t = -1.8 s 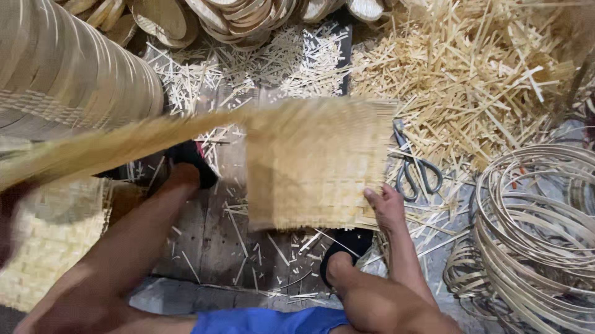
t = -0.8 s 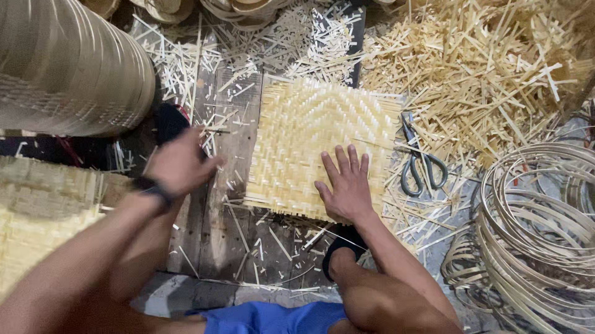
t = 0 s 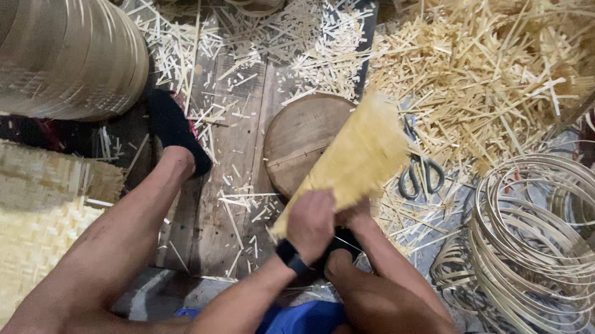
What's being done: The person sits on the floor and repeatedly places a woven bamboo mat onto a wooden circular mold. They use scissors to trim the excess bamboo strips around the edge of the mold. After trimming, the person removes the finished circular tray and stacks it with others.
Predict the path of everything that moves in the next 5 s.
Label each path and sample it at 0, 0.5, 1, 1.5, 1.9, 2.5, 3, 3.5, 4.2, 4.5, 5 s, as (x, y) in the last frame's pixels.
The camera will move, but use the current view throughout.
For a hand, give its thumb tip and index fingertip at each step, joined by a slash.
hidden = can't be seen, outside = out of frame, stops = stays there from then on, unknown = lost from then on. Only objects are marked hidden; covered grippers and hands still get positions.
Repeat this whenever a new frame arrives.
square woven bamboo mat: (349, 165) (324, 151) (334, 156) stops
thin bamboo hoop: hidden hidden hidden (593, 243) (593, 243) outside outside outside (357, 97) (359, 117) (377, 137)
left hand: (325, 205)/(329, 193) (268, 150)/(262, 142) (276, 148)/(251, 129) (254, 135)/(215, 115) (245, 131)/(207, 116) (283, 140)/(247, 114) (341, 179)/(326, 144) (367, 200)/(360, 169) (240, 114)/(255, 128) (255, 120)/(271, 134) (268, 135)/(274, 166)
right hand: (319, 188)/(327, 158) (318, 187)/(328, 156) (473, 201)/(500, 195) (525, 257)/(528, 257) (538, 270)/(538, 267) (593, 279)/outside outside/(589, 270) outside (592, 110)/(552, 99) (494, 125)/(463, 125) (488, 136)/(462, 157)

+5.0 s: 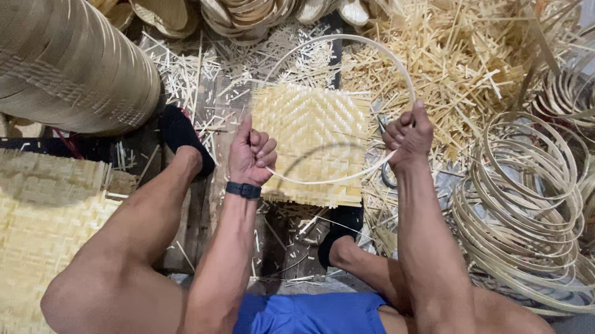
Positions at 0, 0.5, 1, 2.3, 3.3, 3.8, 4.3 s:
thin bamboo hoop: (333, 109) (316, 133) (304, 121) (306, 143) (304, 149) (312, 153) (308, 157)
left hand: (243, 116)/(250, 144) (235, 117)/(248, 129) (230, 125)/(238, 118) (254, 151)/(249, 146) (254, 153)/(249, 148) (316, 103)/(315, 101) (315, 102)/(310, 110)
right hand: (419, 99)/(404, 121) (399, 110)/(378, 123) (373, 121)/(372, 117) (357, 149)/(361, 145) (355, 150)/(358, 144) (284, 196)/(284, 174) (324, 105)/(323, 105)

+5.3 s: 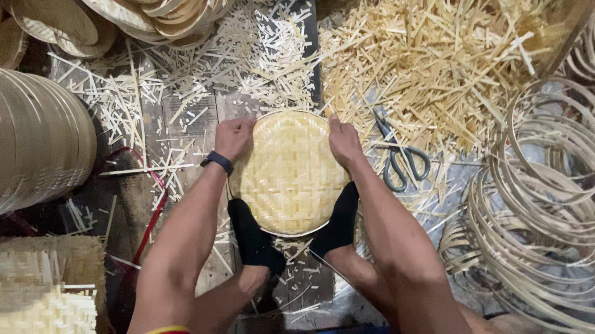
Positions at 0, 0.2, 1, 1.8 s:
square woven bamboo mat: (291, 172) (293, 175) (288, 152) (292, 149)
thin bamboo hoop: (291, 173) (293, 177) (288, 154) hidden
left hand: (253, 117)/(250, 129) (249, 121)/(246, 131) (215, 151)/(225, 162) (201, 146)/(219, 132)
right hand: (333, 116)/(334, 139) (333, 119)/(334, 139) (370, 160)/(374, 157) (390, 142)/(360, 133)

